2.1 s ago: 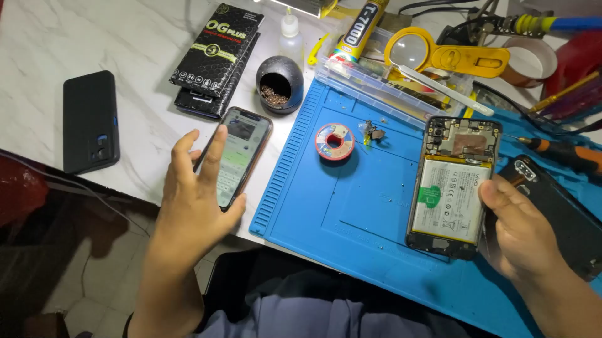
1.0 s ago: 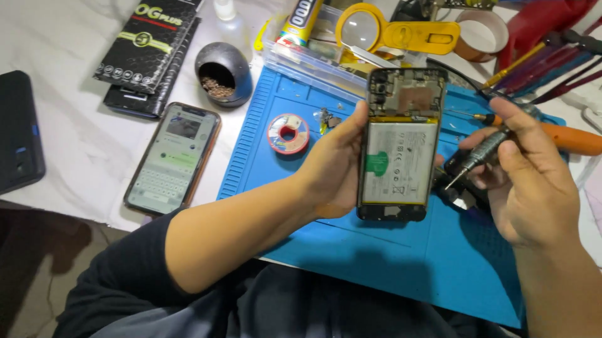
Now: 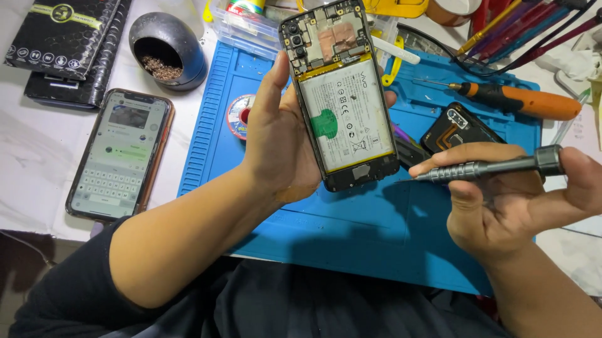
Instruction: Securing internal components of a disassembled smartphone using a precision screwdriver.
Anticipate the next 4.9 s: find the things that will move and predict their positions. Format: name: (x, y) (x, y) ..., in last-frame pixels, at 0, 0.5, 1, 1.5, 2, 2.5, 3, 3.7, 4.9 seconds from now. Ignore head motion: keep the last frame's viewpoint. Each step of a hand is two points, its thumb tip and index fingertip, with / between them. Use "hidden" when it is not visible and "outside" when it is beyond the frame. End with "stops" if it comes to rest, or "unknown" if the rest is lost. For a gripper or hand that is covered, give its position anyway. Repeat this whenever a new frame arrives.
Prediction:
opened smartphone with exposed battery: (340, 96) (344, 110) (346, 114) (345, 115) (346, 116) (371, 106) (383, 110) (393, 112) (384, 104)
gray metal precision screwdriver: (484, 169) (454, 192) (441, 192) (446, 191) (453, 183) (545, 173) (555, 177) (546, 174) (522, 165)
left hand: (284, 53)/(367, 55) (293, 68)/(368, 73) (300, 72)/(373, 81) (300, 74)/(367, 75) (301, 73)/(366, 77) (381, 157)/(369, 82) (392, 177)/(375, 93) (395, 183)/(386, 93) (388, 178)/(378, 92)
right hand: (462, 174)/(553, 158) (439, 198)/(535, 201) (436, 204)/(515, 190) (437, 199)/(516, 186) (444, 187)/(525, 169) (553, 188)/outside (553, 190)/outside (540, 183)/outside (509, 169)/outside

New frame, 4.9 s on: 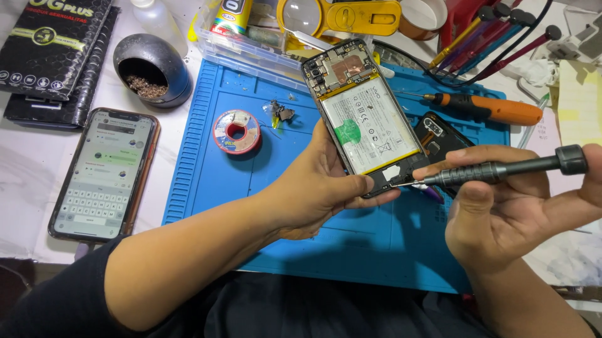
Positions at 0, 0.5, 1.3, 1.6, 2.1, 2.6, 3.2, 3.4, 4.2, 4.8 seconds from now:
opened smartphone with exposed battery: (364, 118) (361, 115) (341, 120) (354, 129) (370, 132) (379, 138) (381, 148) (380, 148) (385, 143) (389, 139)
gray metal precision screwdriver: (489, 172) (485, 168) (460, 145) (469, 149) (460, 140) (428, 135) (423, 135) (419, 134) (427, 135) (429, 130)
left hand: (371, 187)/(358, 107) (377, 187)/(358, 111) (363, 189)/(340, 117) (364, 195)/(349, 119) (373, 197)/(370, 116) (381, 209)/(376, 116) (393, 218)/(386, 130) (393, 222)/(384, 127) outside/(38, 178) outside/(57, 178)
right hand: (479, 176)/(590, 152) (476, 175)/(463, 169) (473, 148)/(467, 129) (461, 153)/(456, 159) (467, 143)/(504, 93) (431, 133)/(451, 116) (409, 146)/(452, 127) (409, 144)/(448, 126) (414, 144)/(449, 128) (416, 139)/(445, 122)

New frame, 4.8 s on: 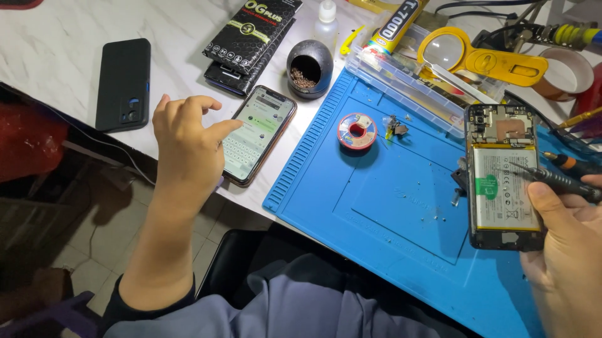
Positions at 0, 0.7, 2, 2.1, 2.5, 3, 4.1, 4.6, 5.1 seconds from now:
opened smartphone with exposed battery: (504, 177) (498, 183) (437, 196) (437, 196) (437, 195) (437, 194) (423, 173) stops
gray metal precision screwdriver: (555, 180) (551, 183) (538, 223) (538, 222) (531, 223) (534, 221) (497, 221) (496, 220) (505, 229)
left hand: (199, 136)/(240, 122) (358, 200)/(359, 141) (429, 226)/(427, 180) (428, 226)/(427, 180) (429, 225)/(428, 179) (430, 227)/(427, 179) (435, 242)/(418, 164) (434, 243)/(421, 167) (433, 241)/(421, 169)
right hand: (537, 184)/(577, 177) (532, 189)/(580, 180) (533, 220)/(596, 213) (530, 222)/(592, 215) (525, 222)/(585, 218) (527, 219)/(588, 214) (485, 227)/(538, 203) (482, 228)/(536, 201) (481, 236)/(552, 216)

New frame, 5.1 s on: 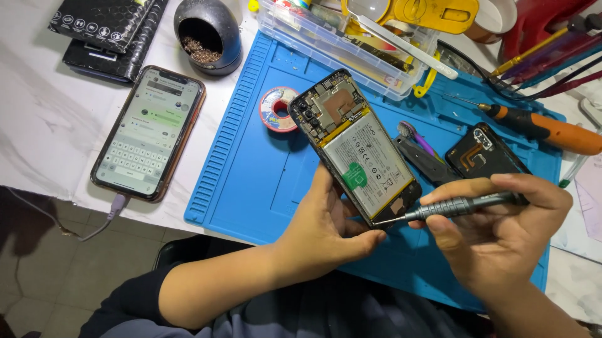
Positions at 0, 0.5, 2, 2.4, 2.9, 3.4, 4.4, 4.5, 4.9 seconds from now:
opened smartphone with exposed battery: (356, 150) (355, 150) (355, 150) (358, 151) (361, 151) (364, 153) (363, 152) (363, 152) (368, 154)
gray metal precision screwdriver: (451, 207) (454, 213) (452, 240) (454, 243) (460, 247) (456, 241) (455, 244) (457, 248) (454, 258)
left hand: (380, 232)/(357, 148) (380, 231)/(355, 147) (374, 219)/(359, 147) (373, 225)/(361, 148) (376, 222)/(364, 150) (375, 224)/(364, 150) (373, 225)/(367, 152) (375, 226)/(367, 152) (380, 231)/(373, 157)
right hand: (428, 218)/(497, 186) (426, 222)/(504, 199) (422, 246)/(503, 244) (422, 251)/(500, 237) (427, 251)/(515, 254) (426, 247)/(510, 239) (423, 254)/(505, 241) (418, 258)/(504, 247) (414, 255)/(428, 238)

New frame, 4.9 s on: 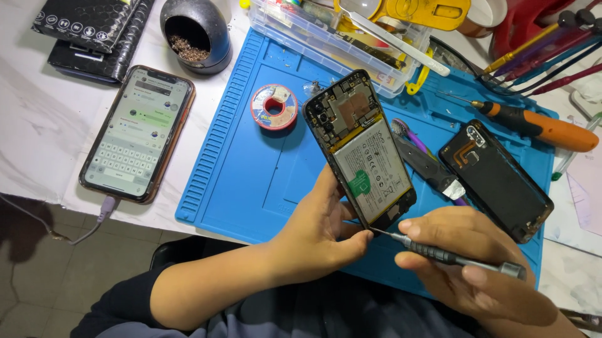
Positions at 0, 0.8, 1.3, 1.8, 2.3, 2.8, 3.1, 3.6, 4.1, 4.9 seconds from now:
opened smartphone with exposed battery: (359, 151) (352, 149) (361, 151) (360, 151) (365, 152) (389, 179) (385, 183) (415, 157) (410, 170) (424, 169)
gray metal precision screwdriver: (445, 255) (434, 267) (449, 262) (442, 271) (450, 266) (442, 147) hidden hidden hidden hidden
left hand: (372, 229)/(365, 154) (365, 225)/(356, 150) (373, 227)/(364, 151) (374, 225)/(365, 153) (373, 230)/(368, 155) (383, 263)/(388, 167) (377, 257)/(385, 178) (279, 238)/(259, 138) (28, 197)/(59, 161) (120, 218)/(140, 161)
right hand: (406, 253)/(420, 235) (420, 288)/(427, 287) (400, 280)/(463, 269) (431, 294)/(393, 245) (439, 280)/(404, 243) (468, 163)/(415, 161) (428, 166)/(404, 156) (446, 151)/(421, 135) (433, 138)/(405, 125) (454, 157)/(435, 145)

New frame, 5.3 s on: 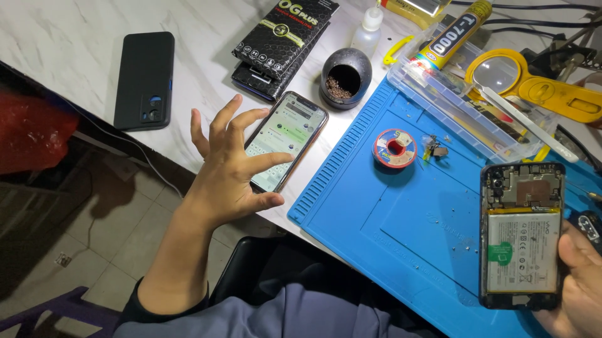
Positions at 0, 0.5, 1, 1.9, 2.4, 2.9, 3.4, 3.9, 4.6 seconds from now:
opened smartphone with exposed battery: (522, 237) (523, 239) (525, 240) (517, 237) (512, 232) (513, 227) (516, 215) (539, 218) (542, 235)
left hand: (285, 204)/(292, 164) (285, 204)/(293, 162) (275, 195)/(292, 158) (274, 194)/(291, 156) (274, 190)/(292, 157) (274, 190)/(292, 157) (274, 192)/(291, 155) (279, 193)/(294, 157) (279, 196)/(294, 157)
right hand: (564, 233)/(540, 216) (562, 236)/(540, 221) (562, 235)/(540, 218) (549, 217)/(531, 205) (534, 200)/(518, 188) (534, 185)/(518, 172) (539, 162)/(523, 149) (562, 163)/(538, 148) (576, 217)/(550, 201)

